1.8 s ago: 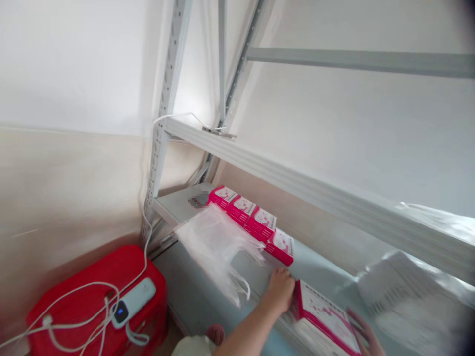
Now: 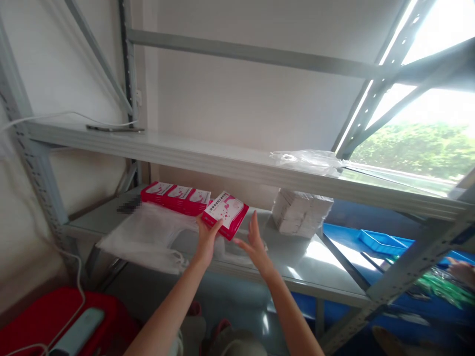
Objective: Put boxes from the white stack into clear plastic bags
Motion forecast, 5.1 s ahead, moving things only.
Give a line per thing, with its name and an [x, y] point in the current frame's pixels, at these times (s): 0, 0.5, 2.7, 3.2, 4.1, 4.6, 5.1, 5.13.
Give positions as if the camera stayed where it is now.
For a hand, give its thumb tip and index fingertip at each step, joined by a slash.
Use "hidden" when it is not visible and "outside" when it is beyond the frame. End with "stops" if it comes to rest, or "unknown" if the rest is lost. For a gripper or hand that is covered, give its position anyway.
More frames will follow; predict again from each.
pink and white box stack: [225, 214] [231, 206] [215, 204] stops
clear plastic bag: [236, 251] [236, 251] [236, 251] [241, 244] [250, 265] [240, 263] [231, 250] [232, 251]
left hand: [224, 220]/[209, 213] [225, 217]/[221, 198] [208, 210]/[215, 196] [216, 227]/[221, 221] [244, 256]/[239, 256] [212, 226]/[204, 230] [206, 214]/[202, 217] [208, 214]/[204, 217]
right hand: [232, 237]/[251, 208] [229, 219]/[241, 205] unknown

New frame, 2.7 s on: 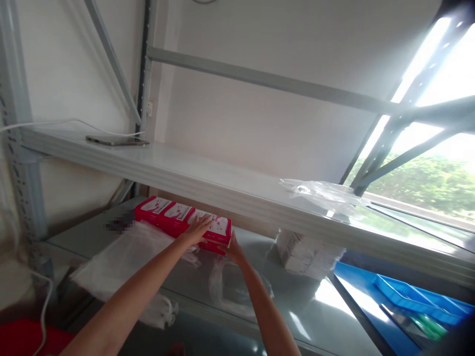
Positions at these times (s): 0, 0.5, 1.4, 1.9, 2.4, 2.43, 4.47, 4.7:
clear plastic bag: [236, 285] [242, 284] [248, 308] [234, 304] [226, 286] [227, 288] [243, 277] [242, 281]
left hand: [207, 237]/[217, 221] [217, 271]/[224, 262] [252, 330]/[245, 325] [213, 276]/[202, 276] [207, 253]/[202, 255] [208, 253]/[203, 255] [237, 283]/[231, 286] unknown

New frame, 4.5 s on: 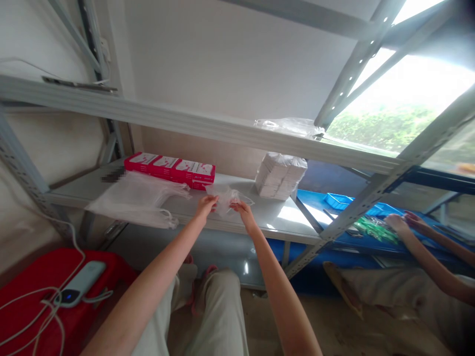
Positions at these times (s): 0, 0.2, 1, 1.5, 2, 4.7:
clear plastic bag: [226, 201] [226, 205] [227, 224] [221, 240] [190, 205] [134, 198]
right hand: [234, 203]/[231, 203] [258, 210]/[256, 207] [257, 226]/[253, 220] [210, 209]/[214, 211] [167, 169]/[174, 172] [261, 156]/[254, 155]

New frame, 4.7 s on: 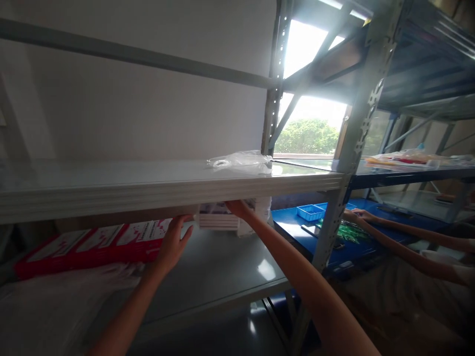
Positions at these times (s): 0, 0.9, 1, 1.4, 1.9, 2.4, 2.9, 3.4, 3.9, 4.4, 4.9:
white and blue box stack: [218, 215] [184, 290] [184, 290] [184, 290] [184, 290] [184, 290] [184, 290] [184, 290] [177, 299] [172, 287] [121, 314]
clear plastic bag: [218, 218] [189, 282] [185, 287] [183, 290] [189, 287] [190, 297] [193, 297] [198, 303] stops
left hand: [192, 226]/[193, 216] [164, 264]/[165, 253] [190, 278]/[195, 271] [156, 282]/[165, 274] [177, 321]/[193, 312] [149, 297]/[158, 278] [166, 277]/[174, 272] [158, 308]/[164, 288] [168, 304]/[161, 277] [158, 303]/[156, 278] [161, 311]/[167, 282]
right hand: [222, 199]/[215, 199] [226, 251]/[225, 241] [201, 261]/[195, 255] [203, 287]/[205, 285] [206, 315]/[209, 318] [221, 274]/[218, 262] [218, 268]/[213, 267] [224, 294]/[224, 273] [193, 290]/[187, 258] [192, 276]/[199, 250] [170, 296]/[177, 250]

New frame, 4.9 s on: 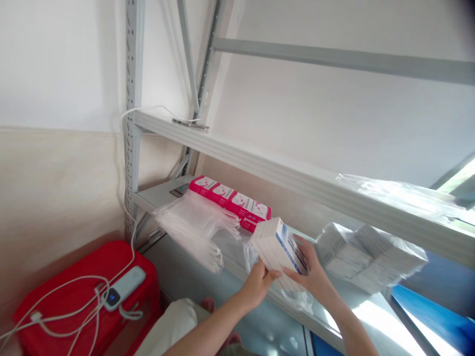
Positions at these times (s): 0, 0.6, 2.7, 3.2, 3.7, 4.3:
white and blue box stack: [279, 253] [288, 246] [262, 201] stops
left hand: [282, 271]/[279, 254] [291, 267]/[286, 245] [246, 201]/[255, 192] [246, 201]/[254, 193] [246, 201]/[255, 194] [249, 202]/[257, 190]
right hand: [283, 266]/[292, 237] [292, 264]/[306, 236] [263, 205]/[260, 190] [267, 209]/[257, 191] [266, 207]/[259, 190] [265, 202]/[265, 192]

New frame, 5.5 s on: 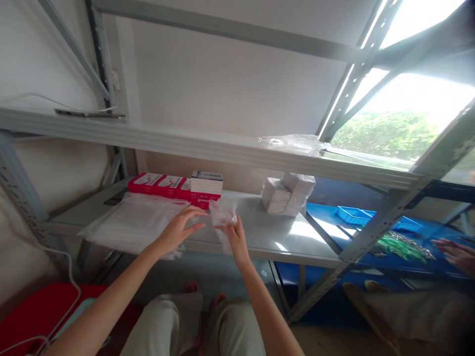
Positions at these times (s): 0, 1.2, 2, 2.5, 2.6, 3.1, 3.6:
clear plastic bag: [223, 222] [227, 250] [217, 251] [218, 264] [215, 265] [233, 240] [242, 224]
left hand: [204, 225]/[207, 216] [198, 219]/[202, 212] [188, 217]/[184, 218] [194, 216]/[192, 217] [194, 216]/[192, 217] [207, 207]/[204, 208] [211, 206]/[212, 210]
right hand: [226, 222]/[225, 212] [277, 243]/[268, 241] [297, 240]/[303, 226] [294, 286]/[261, 250] [270, 296]/[256, 261] [293, 240]/[290, 230] [243, 240]/[240, 239]

